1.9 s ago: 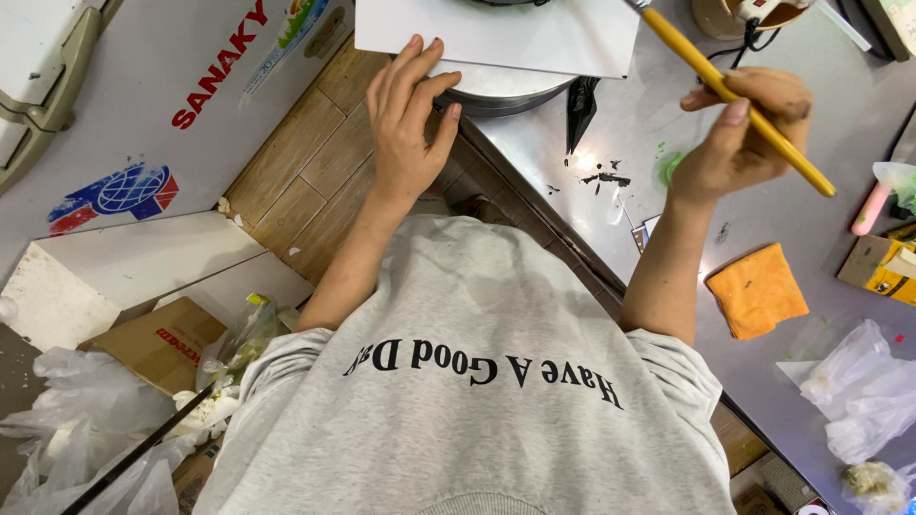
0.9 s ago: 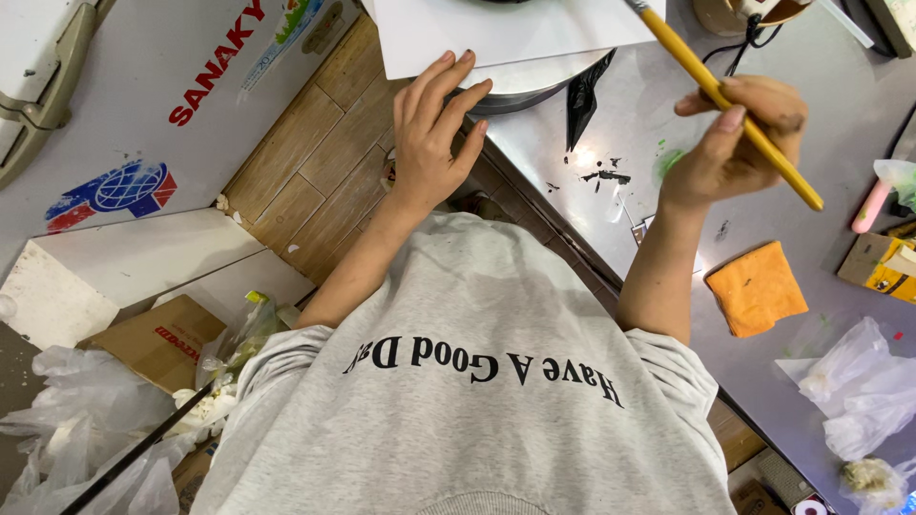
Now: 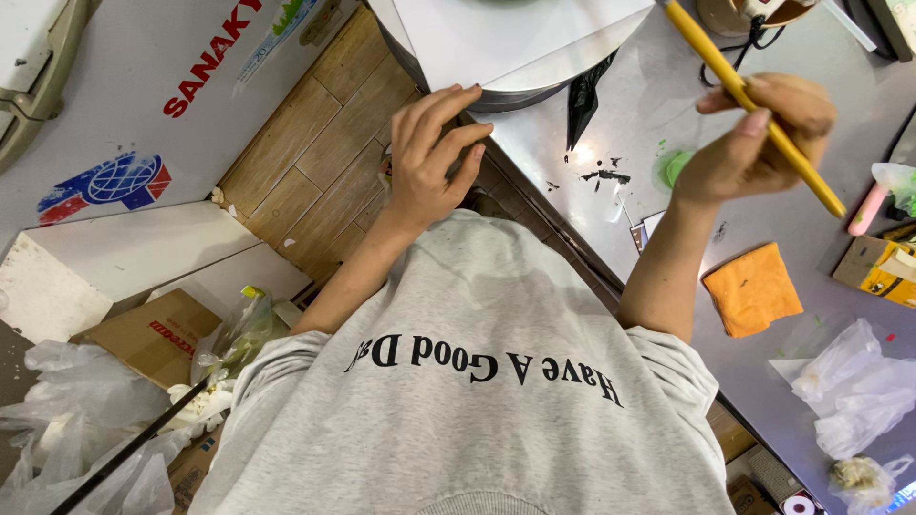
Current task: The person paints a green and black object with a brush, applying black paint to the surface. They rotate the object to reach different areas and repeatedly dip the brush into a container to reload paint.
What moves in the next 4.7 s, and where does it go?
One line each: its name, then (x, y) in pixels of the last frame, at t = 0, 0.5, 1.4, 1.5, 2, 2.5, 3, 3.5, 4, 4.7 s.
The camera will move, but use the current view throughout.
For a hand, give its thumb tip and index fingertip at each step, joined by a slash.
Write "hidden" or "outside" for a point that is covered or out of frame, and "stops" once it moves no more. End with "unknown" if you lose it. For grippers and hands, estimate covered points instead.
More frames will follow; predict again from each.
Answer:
yellow-handled paintbrush: (740, 89) (719, 99) (724, 99) (695, 92) (677, 93) (701, 88) (719, 86) (716, 105) (688, 115) (702, 118)
round metal turntable: (522, 84) (517, 87) (486, 90) (486, 90) (485, 88) (496, 85) (505, 83) (518, 83) stops
left hand: (483, 143)/(486, 129) (482, 141)/(486, 129) (480, 142)/(486, 127) (481, 141)/(486, 128) (482, 140)/(485, 127) (480, 137)/(483, 126) (479, 135)/(480, 128) (476, 133)/(478, 124) (468, 129)/(470, 122) (462, 125)/(463, 120)
right hand: (760, 109)/(755, 94) (742, 117)/(735, 102) (747, 111)/(737, 98) (728, 107)/(718, 95) (711, 102)/(704, 90) (730, 101)/(722, 87) (743, 105)/(737, 90) (739, 118)/(732, 106) (705, 116)/(698, 111) (723, 131)/(716, 122)

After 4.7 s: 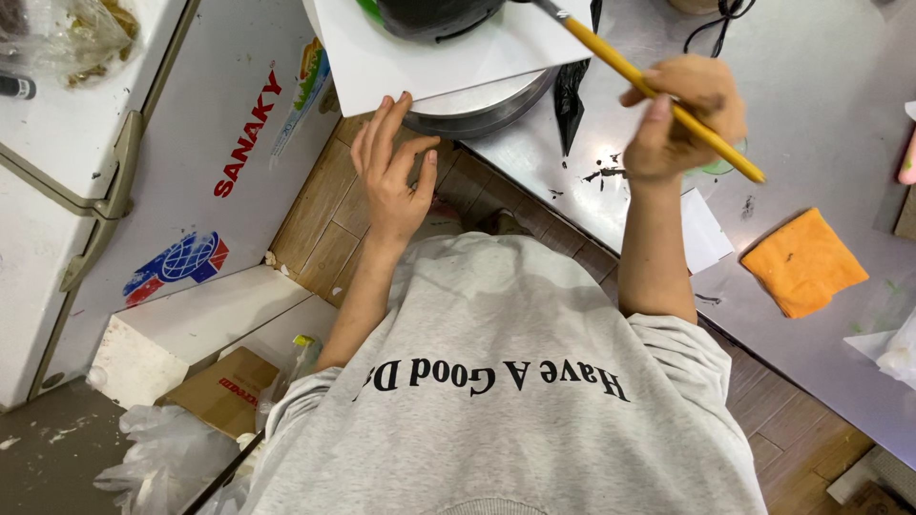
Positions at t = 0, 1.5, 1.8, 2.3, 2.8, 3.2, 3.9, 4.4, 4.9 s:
yellow-handled paintbrush: (640, 82) (687, 74) (669, 35) (724, 29) (756, 17) (704, 88) (713, 74) (684, 80) (409, 197)
white square cake board: (447, 51) (462, 70) (491, 64) (529, 55) (534, 56) (527, 58) stops
round metal turntable: (479, 104) (508, 109) (526, 103) (547, 98) (551, 99) (549, 99) (551, 97) (543, 99) (537, 104)
green and black rounded cake: (434, 17) (456, 41) (491, 38) (519, 35) (520, 36) (517, 35) (518, 31) (515, 32) (507, 28)
left hand: (434, 150)/(436, 145) (476, 161)/(477, 153) (486, 147)/(487, 142) (484, 137)/(484, 134) (478, 135)/(481, 134) (483, 136)/(484, 134) (486, 138)/(486, 136) (489, 140)/(479, 124) (457, 173)/(491, 166)
right hand: (663, 88)/(655, 81) (737, 79)/(717, 74) (719, 28)/(705, 27) (774, 19)/(755, 22) (795, 16)/(775, 15) (723, 89)/(730, 81) (727, 68)/(728, 64) (700, 128)/(697, 114) (605, 128)/(608, 114)

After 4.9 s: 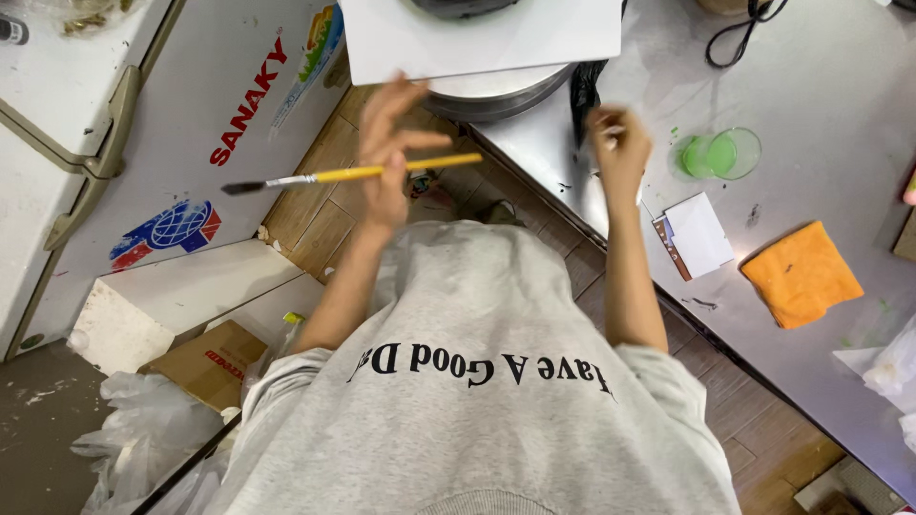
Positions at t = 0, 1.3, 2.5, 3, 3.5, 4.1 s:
yellow-handled paintbrush: (352, 173) (424, 186) (391, 185) (374, 173) (352, 161) (420, 156)
white square cake board: (481, 37) (481, 47) (465, 50) (475, 50) (484, 47) (455, 46)
round metal turntable: (494, 92) (530, 91) (517, 93) (519, 94) (513, 94) (453, 89)
green and black rounded cake: (465, 7) (481, 20) (468, 23) (474, 23) (474, 21) hidden
black piping bag: (584, 94) (702, 49) hidden hidden (689, 57) (619, 77)
left hand: (402, 154)/(446, 151) (470, 158)/(494, 162) (434, 154)/(461, 154) (413, 142)/(445, 144) (391, 128)/(428, 130) (447, 142)/(500, 164)
right hand: (581, 129)/(586, 114) (702, 1)/(662, 28) unknown

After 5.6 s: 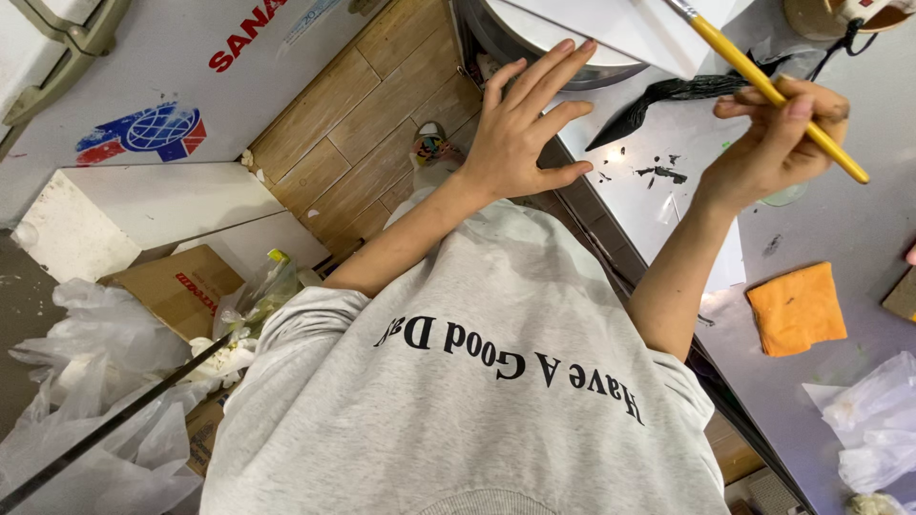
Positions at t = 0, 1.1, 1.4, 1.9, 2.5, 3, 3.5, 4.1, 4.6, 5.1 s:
yellow-handled paintbrush: (759, 82) (812, 85) (850, 101) (892, 109) outside (814, 114) (853, 125) (801, 109) (796, 105) (786, 98)
white square cake board: (623, 17) (587, 10) (588, 13) (584, 7) (581, 7) (587, 14) (587, 14) (578, 20) stops
round metal turntable: (551, 50) (573, 56) (578, 65) (577, 63) (575, 68) (599, 72) stops
left hand: (597, 165)/(583, 117) (594, 180)/(592, 147) (578, 160)/(570, 126) (543, 114)/(533, 96) (533, 99)/(527, 92) (555, 120)/(549, 110) (559, 136)/(558, 118) (545, 131)/(546, 92) (550, 137)/(554, 102) (551, 138)/(555, 106)
right hand: (807, 102)/(783, 92) (836, 77)/(819, 75) (880, 89)/(861, 85) (896, 75)/(881, 73) (914, 76)/(902, 79) (842, 107)/(824, 104) (884, 122)/(866, 116) (849, 112)/(827, 108) (849, 104)/(822, 104) (833, 100)/(811, 97)

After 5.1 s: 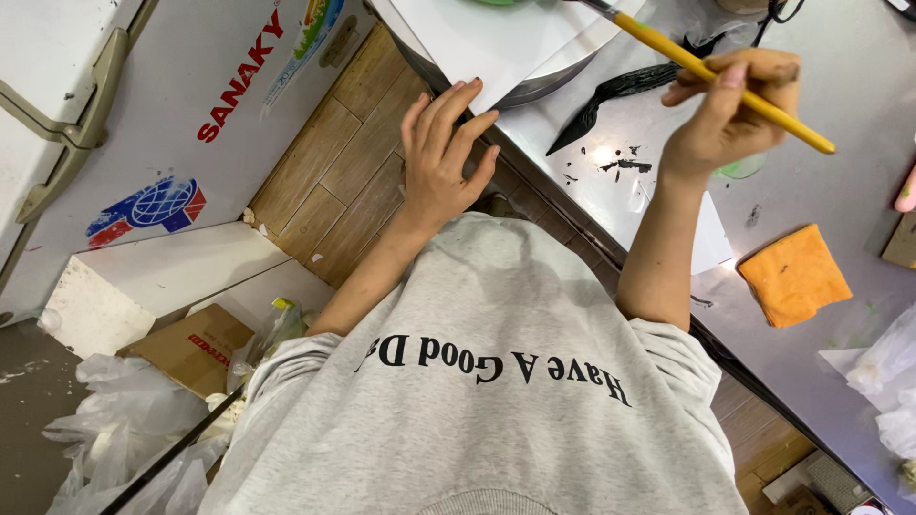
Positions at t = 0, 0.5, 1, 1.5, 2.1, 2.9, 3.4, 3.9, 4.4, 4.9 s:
yellow-handled paintbrush: (704, 69) (731, 65) (713, 80) (692, 91) (648, 112) (672, 92) (626, 122) (604, 110) (761, 23) (685, 58)
round metal turntable: (532, 77) (533, 78) (535, 80) (531, 75) (513, 74) (492, 76) (492, 77) (522, 83) (470, 80) (468, 74)
left hand: (497, 146)/(492, 116) (492, 142)/(488, 114) (488, 139)/(484, 113) (475, 130)/(471, 110) (431, 91)/(427, 87) (379, 44)/(376, 49) (388, 59)/(386, 63) (454, 122)/(443, 124) (501, 129)/(498, 96) (508, 130)/(505, 96)
right hand: (747, 62)/(729, 63) (765, 58)/(744, 58) (717, 80)/(723, 48) (700, 108)/(699, 78) (672, 144)/(665, 121) (696, 116)/(686, 91) (652, 155)/(648, 125) (612, 161)/(615, 132) (785, 57)/(778, 7) (723, 84)/(701, 57)

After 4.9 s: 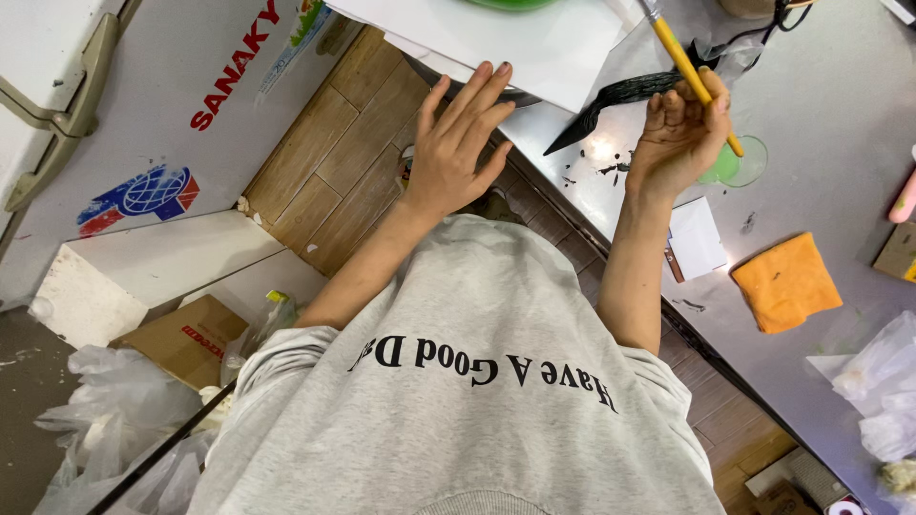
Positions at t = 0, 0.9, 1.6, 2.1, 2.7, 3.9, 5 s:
yellow-handled paintbrush: (690, 74) (701, 67) (743, 35) outside outside hidden hidden
round metal turntable: (472, 82) (472, 83) (471, 93) (461, 93) (452, 97) (464, 88) (476, 91)
green and black rounded cake: (512, 4) outside outside outside outside outside outside
left hand: (511, 139)/(509, 105) (505, 135)/(504, 118) (510, 139)/(508, 123) (517, 138)/(514, 123) (541, 153)/(528, 145) (530, 142)/(516, 142) (528, 140)/(516, 141)
right hand: (727, 102)/(706, 73) (731, 91)/(707, 74) (772, 46)/(745, 27) outside outside outside outside

